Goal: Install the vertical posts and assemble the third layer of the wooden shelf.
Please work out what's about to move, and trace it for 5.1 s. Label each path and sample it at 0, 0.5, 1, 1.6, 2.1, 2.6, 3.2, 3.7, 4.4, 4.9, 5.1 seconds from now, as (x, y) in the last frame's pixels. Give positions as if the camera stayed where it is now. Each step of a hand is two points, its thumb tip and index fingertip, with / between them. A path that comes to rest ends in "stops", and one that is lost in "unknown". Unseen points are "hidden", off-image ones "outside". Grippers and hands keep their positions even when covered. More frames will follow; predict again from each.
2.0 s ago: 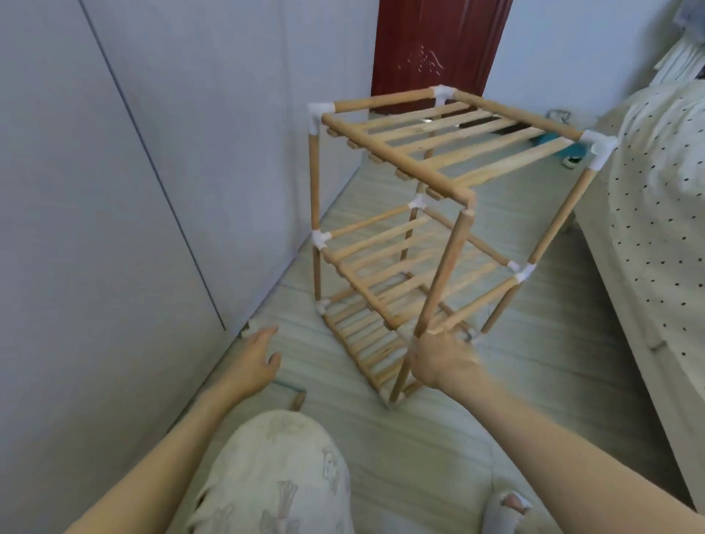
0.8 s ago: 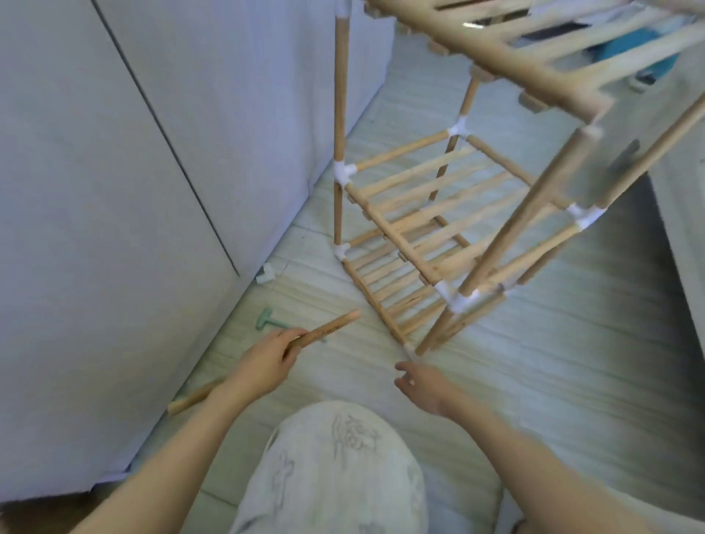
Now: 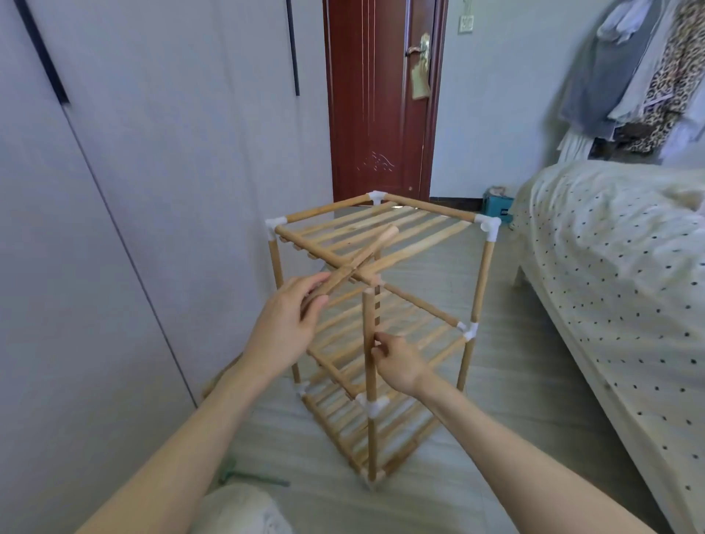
wooden slatted shelf rack: (380, 325) (376, 334) (374, 343) (387, 362) (388, 365) (387, 370) (381, 367) (382, 360) stops
wooden rod: (303, 306) (325, 279) (361, 269) (374, 290) (378, 296) (383, 298) (360, 276) (379, 259) (380, 275) stops
left hand: (326, 294)/(330, 271) (362, 270)/(375, 250) (398, 262)/(410, 242) (390, 300)/(416, 282) (429, 310)/(431, 293) (456, 286)/(462, 275) (419, 260)/(423, 244) (351, 235)/(359, 227) (352, 257)/(350, 248) (362, 258)/(352, 248) (368, 257)/(355, 245)
right hand: (375, 342)/(367, 332) (438, 300)/(425, 299) (506, 236)/(481, 249) (534, 275)/(508, 311) (533, 285)/(511, 311) (538, 285)/(528, 310) (536, 282)/(525, 310) (538, 282)/(524, 311) (541, 280)/(524, 313) stops

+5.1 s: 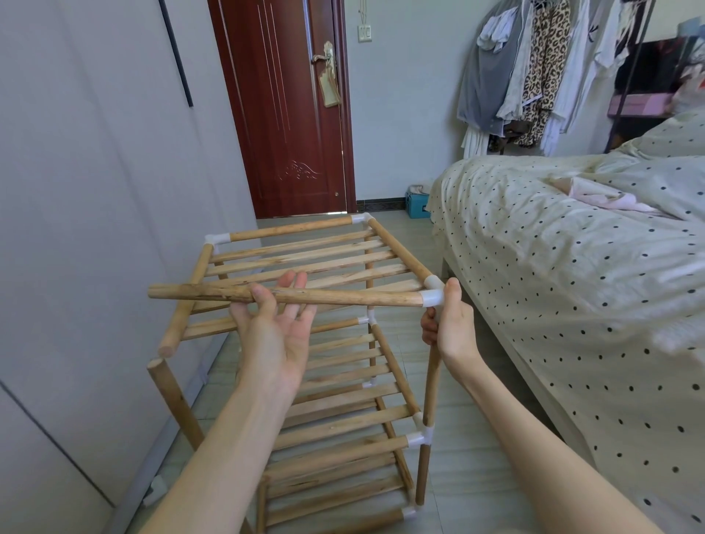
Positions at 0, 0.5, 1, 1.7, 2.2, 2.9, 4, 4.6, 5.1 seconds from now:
wooden slatted shelf rack: (319, 380) (323, 380) (323, 388) (326, 367) (323, 374) (286, 401) (267, 366) (303, 374) (327, 393)
wooden rod: (286, 295) (291, 319) (290, 318) (306, 310) (311, 316) (335, 326) stops
white plastic corner connector: (154, 490) (154, 490) (154, 490) hidden hidden hidden (157, 480) (167, 477) (144, 425)
left hand: (265, 283)/(250, 271) (276, 306)/(264, 298) (342, 323)/(336, 342) (352, 314)/(326, 310) (362, 310)/(345, 300) (209, 405)/(209, 414) (166, 502)/(164, 477) (177, 474)/(168, 473) (151, 419)/(150, 400)
right hand: (449, 277)/(433, 315) (449, 280)/(429, 315) (447, 279)/(431, 315) (434, 265)/(414, 288) (441, 263)/(423, 292) (297, 433)/(309, 409) (236, 416)/(225, 381) (254, 459)/(230, 424) (284, 500)/(259, 466)

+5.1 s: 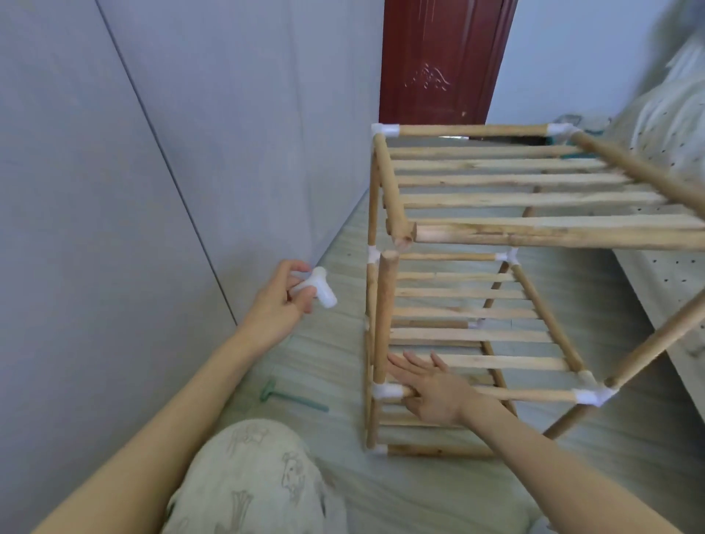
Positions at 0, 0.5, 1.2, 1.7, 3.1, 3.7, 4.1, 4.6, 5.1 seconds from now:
wooden slatted shelf rack: (474, 314) (507, 322) (507, 322) (507, 322) (521, 330) (535, 317) (547, 302) (551, 301) (554, 305)
wooden rod: (573, 237) (573, 237) (573, 237) (573, 237) (644, 214) outside outside outside outside
white plastic corner connector: (316, 286) (376, 198) (373, 221) (361, 213) (467, 225) (638, 278) outside outside outside
left hand: (310, 285)/(312, 268) (380, 197)/(366, 171) (374, 228)/(388, 194) (356, 224)/(368, 184) (474, 247)/(465, 213) (649, 314)/(666, 229) outside outside (685, 266)/(698, 250)
right hand: (403, 394)/(381, 358) (432, 258)/(419, 275) (402, 242)/(384, 233) (389, 250)/(370, 228) (502, 209)/(512, 236) (699, 200)/(631, 217) outside outside/(697, 272) outside

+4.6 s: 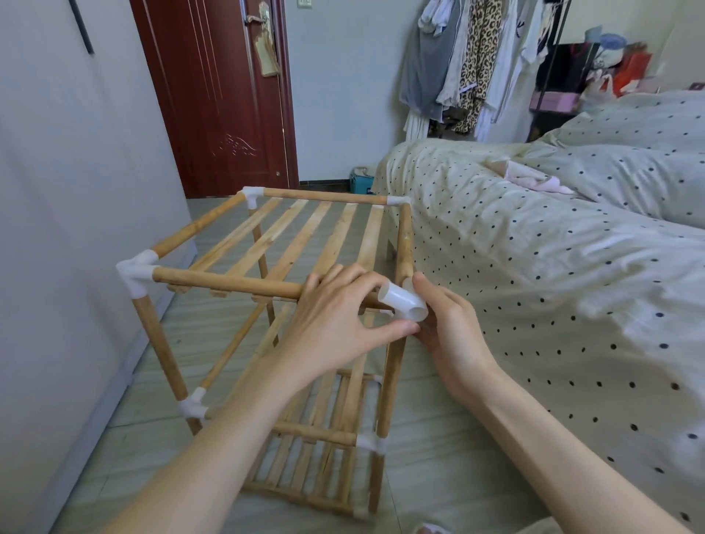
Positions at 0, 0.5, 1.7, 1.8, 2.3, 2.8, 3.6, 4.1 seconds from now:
wooden slatted shelf rack: (303, 363) (306, 366) (313, 361) (315, 358) (312, 357) (311, 356) (306, 354) (314, 350)
wooden rod: (404, 242) (402, 239) (394, 226) (394, 224) (390, 222) (389, 220) (385, 218) (393, 217)
white plastic corner connector: (403, 302) (390, 301) (423, 296) (415, 292) (400, 276) (400, 272) (402, 265) (410, 260)
left hand: (419, 325)/(394, 295) (380, 304)/(387, 288) (401, 258)/(416, 242) (403, 256)/(416, 245) (395, 253)/(397, 237) (388, 262)/(411, 269) (401, 256)/(385, 287) (414, 255)/(396, 285)
right hand: (411, 275)/(394, 303) (403, 264)/(404, 300) (421, 259)/(419, 286) (415, 253)/(417, 291) (415, 253)/(407, 269) (410, 234)/(386, 260) (397, 249)/(390, 259) (414, 241)/(413, 255)

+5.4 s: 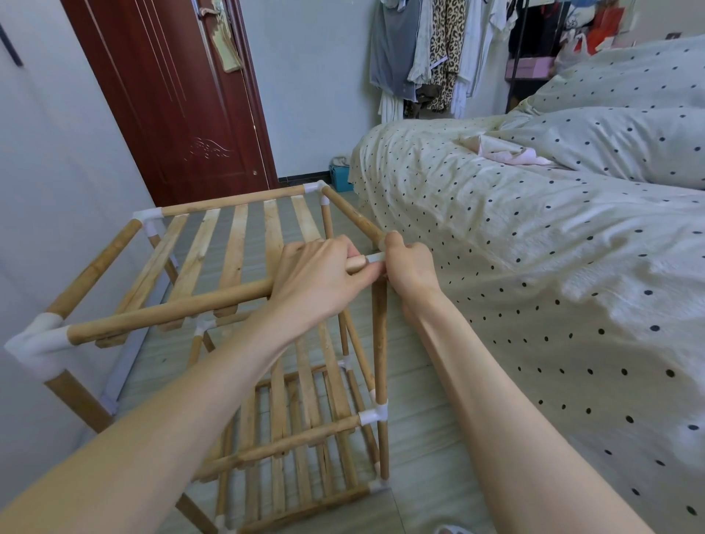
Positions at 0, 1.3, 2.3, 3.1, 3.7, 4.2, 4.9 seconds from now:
wooden slatted shelf rack: (281, 369) (276, 372) (268, 368) (260, 367) (240, 379) (168, 401) (163, 391)
wooden rod: (352, 215) (348, 214) (340, 216) (335, 217) (317, 236) (259, 280) (254, 279)
white plastic corner connector: (377, 259) (370, 260) (353, 264) (347, 264) (299, 308) (196, 362) (203, 361)
left hand: (385, 253)/(360, 264) (371, 256)/(353, 260) (352, 260)/(326, 265) (340, 263)/(320, 270) (277, 307)/(258, 321) (165, 367)/(174, 340) (173, 322)/(165, 336)
right hand: (391, 235)/(389, 257) (374, 239)/(376, 260) (359, 242)/(359, 262) (357, 241)/(356, 266) (297, 258)/(279, 299) (167, 398)/(200, 349) (180, 362)/(209, 347)

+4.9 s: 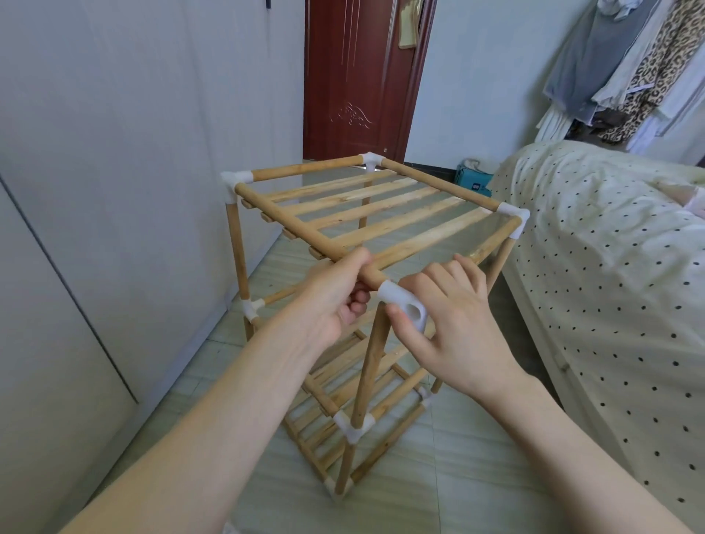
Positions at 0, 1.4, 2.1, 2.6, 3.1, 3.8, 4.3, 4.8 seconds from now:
wooden slatted shelf rack: (358, 314) (339, 317) (329, 314) (350, 322) (360, 307) (358, 315) (358, 319) (348, 318)
wooden rod: (481, 253) (466, 250) (465, 241) (487, 225) (489, 225) (483, 218) (483, 224) (476, 222)
white plastic corner connector: (404, 304) (419, 306) (438, 303) (478, 288) (477, 287) (482, 280) (472, 286) (468, 286)
left hand: (375, 262)/(369, 270) (378, 263)/(372, 268) (388, 263)/(389, 270) (462, 296)/(451, 264) (488, 281)/(454, 286) (479, 268)/(452, 275) (463, 292)/(423, 294) (445, 282)/(430, 279)
right hand: (395, 297)/(405, 295) (399, 294)/(415, 309) (415, 294)/(430, 304) (484, 273)/(487, 247) (497, 271)/(440, 303) (505, 270)/(465, 287) (457, 270)/(417, 299) (450, 270)/(439, 293)

